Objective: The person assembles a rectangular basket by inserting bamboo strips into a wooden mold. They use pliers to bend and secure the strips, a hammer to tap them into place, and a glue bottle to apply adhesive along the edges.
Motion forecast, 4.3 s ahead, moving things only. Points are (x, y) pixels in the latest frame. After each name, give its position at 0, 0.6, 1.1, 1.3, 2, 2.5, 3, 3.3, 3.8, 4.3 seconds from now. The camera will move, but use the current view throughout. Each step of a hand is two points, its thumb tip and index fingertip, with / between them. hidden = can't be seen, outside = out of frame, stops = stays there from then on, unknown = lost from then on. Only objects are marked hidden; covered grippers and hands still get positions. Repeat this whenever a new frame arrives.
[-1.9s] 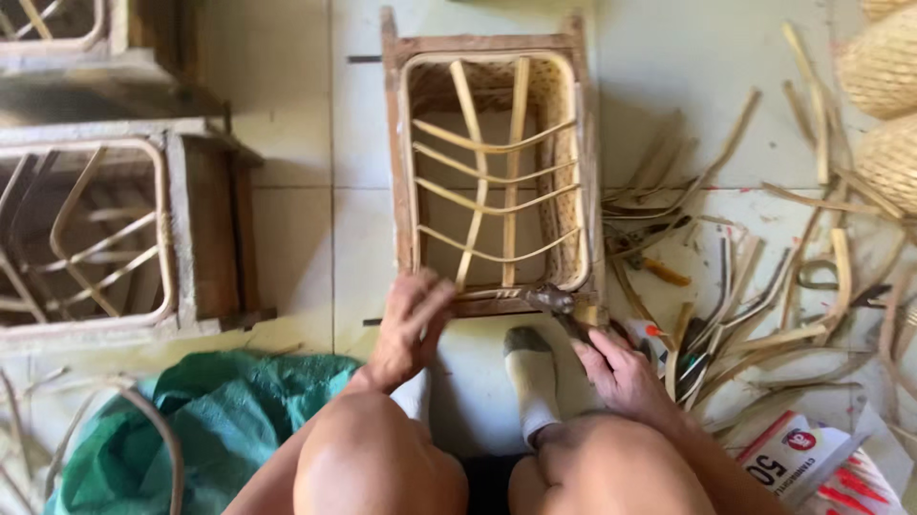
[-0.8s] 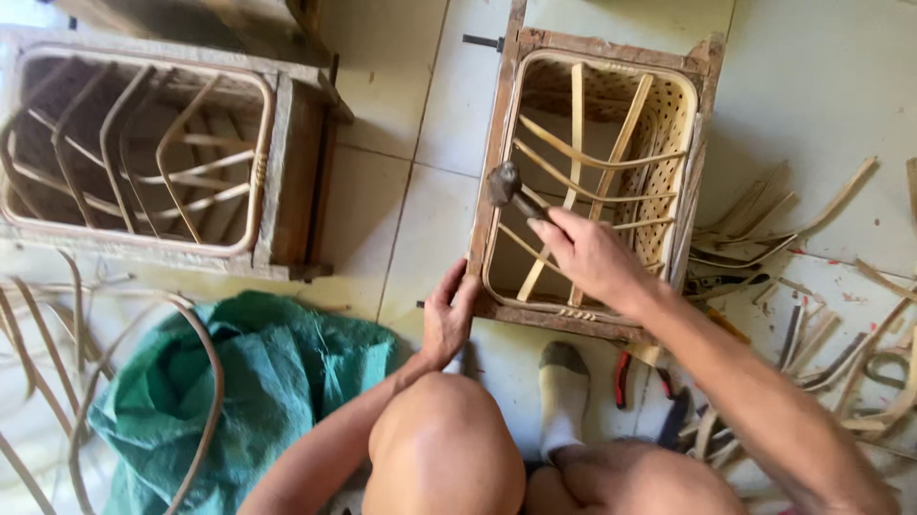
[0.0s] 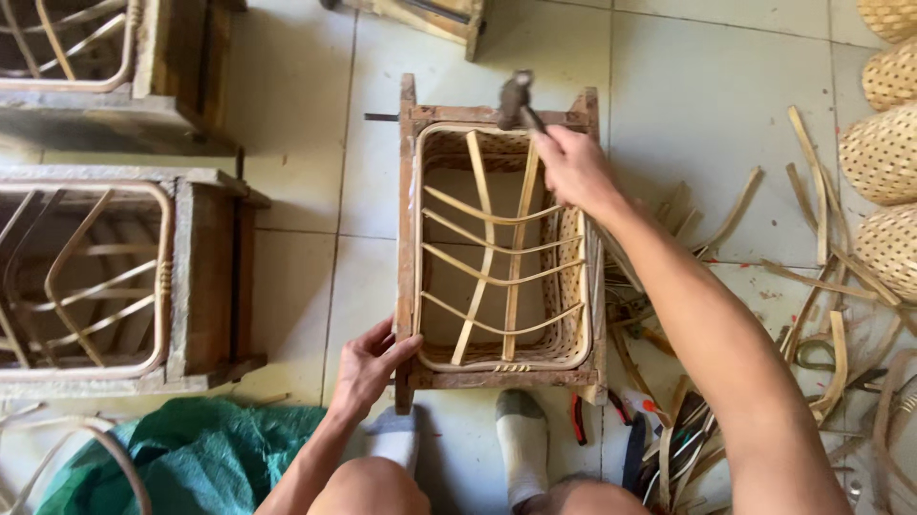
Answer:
hammer with wooden handle: (552, 147) (639, 188) (646, 327) (642, 329) (639, 245) (642, 212) (645, 426) (653, 420) (637, 432) (597, 464)
left hand: (415, 342)/(408, 314) (418, 344)/(409, 319) (411, 344)/(403, 316) (412, 344)/(403, 317) (413, 343)/(401, 315) (411, 349)/(399, 321) (449, 413)/(476, 388) (446, 411)/(479, 387) (439, 409)/(482, 385) (464, 419)/(471, 384)
right hand: (538, 137)/(536, 157) (628, 171)/(619, 183) (641, 317)/(630, 312) (638, 323)/(634, 315) (631, 239)/(625, 250) (637, 208)/(624, 219) (634, 435)/(629, 422) (642, 416)/(635, 402) (629, 442)/(623, 422) (569, 470)/(569, 437)

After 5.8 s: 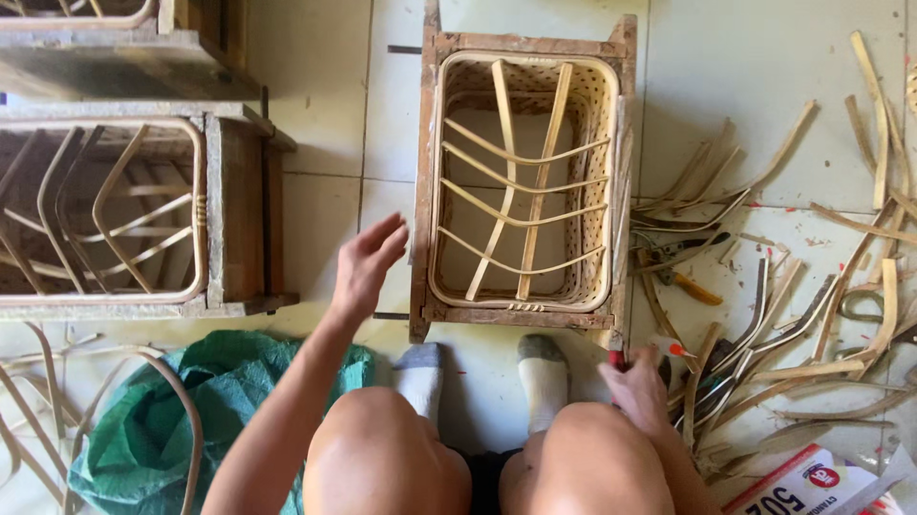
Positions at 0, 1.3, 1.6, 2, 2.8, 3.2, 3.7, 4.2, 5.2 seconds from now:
red-handled pliers: (616, 358) (463, 217) (468, 266) (444, 285) (434, 277) (448, 267) (467, 173) (456, 164) (462, 93)
left hand: (404, 235)/(398, 217) (427, 228)/(418, 192) (416, 289)/(407, 256) (416, 288)/(407, 261) (416, 286)/(406, 258) (415, 279)/(411, 255) (426, 185)/(420, 160) (428, 185)/(422, 160) (428, 127)/(422, 122)
right hand: (606, 368)/(631, 359) (503, 246)/(506, 245) (517, 303)/(508, 295) (488, 312)/(490, 301) (491, 304)/(495, 303) (506, 286)/(502, 284) (510, 213)/(499, 214) (497, 199)/(514, 206) (504, 137)/(506, 146)

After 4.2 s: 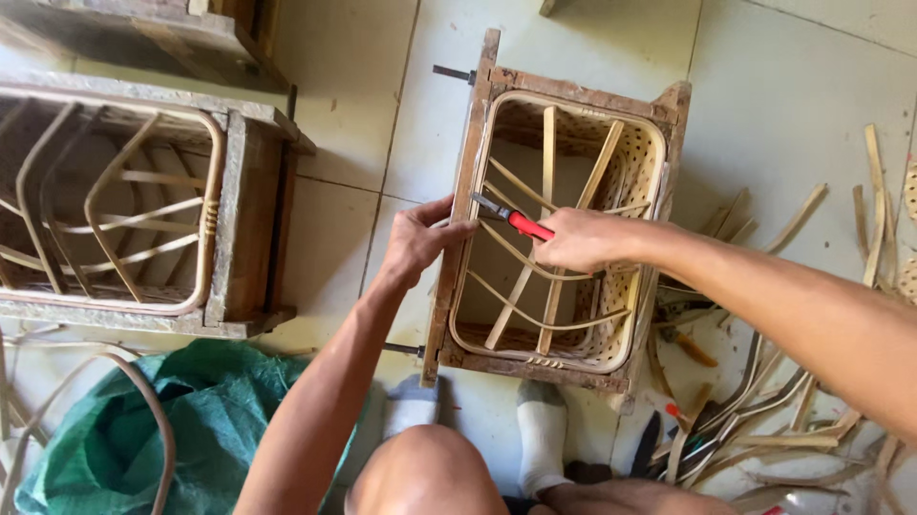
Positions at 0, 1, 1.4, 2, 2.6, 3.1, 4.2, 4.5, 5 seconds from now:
red-handled pliers: (523, 223) (532, 150) (535, 157) (547, 179) (535, 140) (536, 146) (504, 241) (615, 213) (638, 153)
left hand: (472, 222)/(464, 192) (476, 160)/(467, 149) (475, 173)/(465, 155) (463, 240)/(454, 216) (482, 134)/(476, 119) (477, 155)/(470, 137) (452, 344)/(433, 300) (463, 359)/(496, 330) (462, 369)/(504, 342)
right hand: (546, 249)/(562, 258) (559, 185)/(556, 191) (567, 191)/(557, 193) (562, 211)/(555, 210) (550, 175)/(538, 171) (550, 178)/(546, 179) (504, 264)/(522, 281) (610, 239)/(606, 241) (621, 178)/(607, 195)

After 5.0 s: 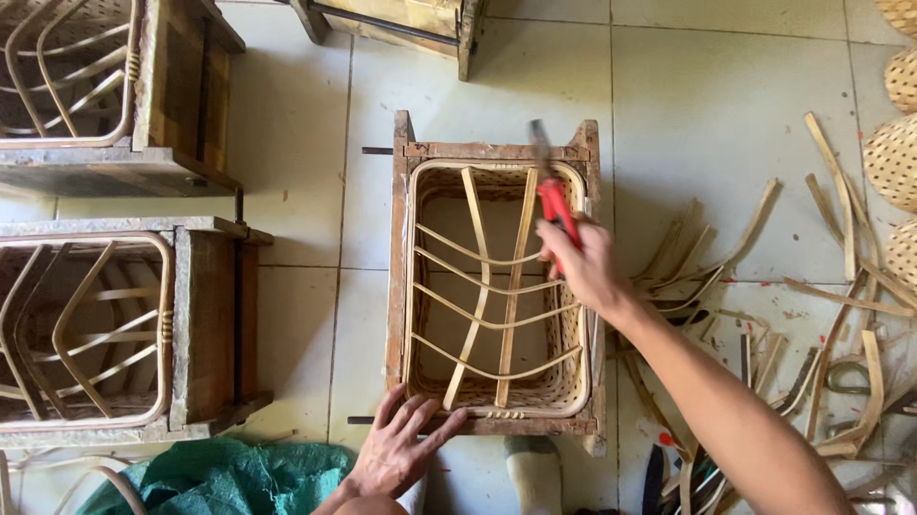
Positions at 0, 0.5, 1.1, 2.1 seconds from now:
red-handled pliers: (553, 200) (552, 199) (617, 417) (633, 190)
left hand: (427, 440)/(460, 406) (438, 440)/(449, 399) (451, 173)/(461, 129) (362, 314)/(343, 322)
right hand: (541, 227)/(536, 242) (551, 214)/(546, 231) (585, 447)/(610, 422) (621, 243)/(613, 226)

